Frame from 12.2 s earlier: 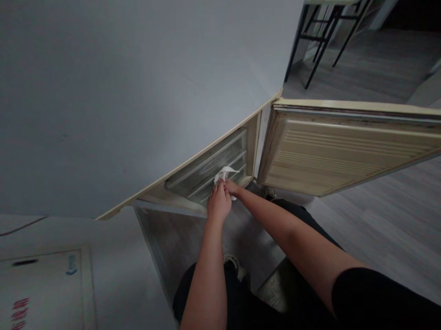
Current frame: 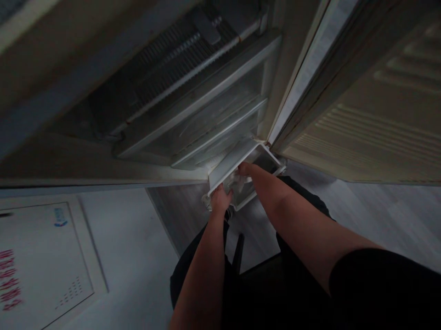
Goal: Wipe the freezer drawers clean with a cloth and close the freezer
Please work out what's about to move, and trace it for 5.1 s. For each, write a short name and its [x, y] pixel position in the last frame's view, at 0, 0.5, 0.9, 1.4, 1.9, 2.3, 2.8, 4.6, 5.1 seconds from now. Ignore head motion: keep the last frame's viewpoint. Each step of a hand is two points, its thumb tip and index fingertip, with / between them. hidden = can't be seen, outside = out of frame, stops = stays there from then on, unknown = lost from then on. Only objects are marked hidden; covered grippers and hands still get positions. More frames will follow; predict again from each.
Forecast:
white cloth: hidden [260, 208] [249, 195] [243, 189] [243, 190] [238, 187] [238, 183] hidden hidden
shallow translucent freezer drawer: [246, 175] [246, 176] [240, 167] [239, 163] [240, 162] [238, 159] [238, 156] [236, 156] [233, 153]
left hand: [231, 190]/[223, 184] [228, 181]/[222, 179] [224, 172]/[214, 166] [225, 180]/[217, 176] [223, 192]/[220, 194] [213, 191]/[215, 192] [227, 185]/[215, 183] [236, 179]/[233, 181] unknown

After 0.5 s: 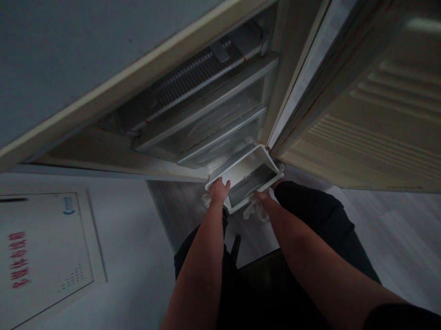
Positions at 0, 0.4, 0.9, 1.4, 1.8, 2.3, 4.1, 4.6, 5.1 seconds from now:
white cloth: [256, 209] [247, 195] [242, 189] [241, 190] [237, 186] [237, 183] hidden hidden hidden
shallow translucent freezer drawer: [245, 177] [239, 169] [239, 164] [240, 163] [238, 161] [238, 157] [236, 158] stops
left hand: [228, 181]/[222, 179] [224, 172]/[216, 166] [225, 179]/[218, 175] [222, 191]/[219, 193] [213, 189]/[214, 190] [226, 184]/[216, 182] [236, 180]/[233, 182] unknown
right hand: [256, 189]/[258, 188] [254, 177]/[254, 179] [252, 173]/[252, 172] [252, 173]/[253, 172] [248, 171]/[247, 170] [247, 165]/[248, 168] [244, 175]/[239, 169] [245, 172]/[239, 159] [260, 166]/[275, 152]

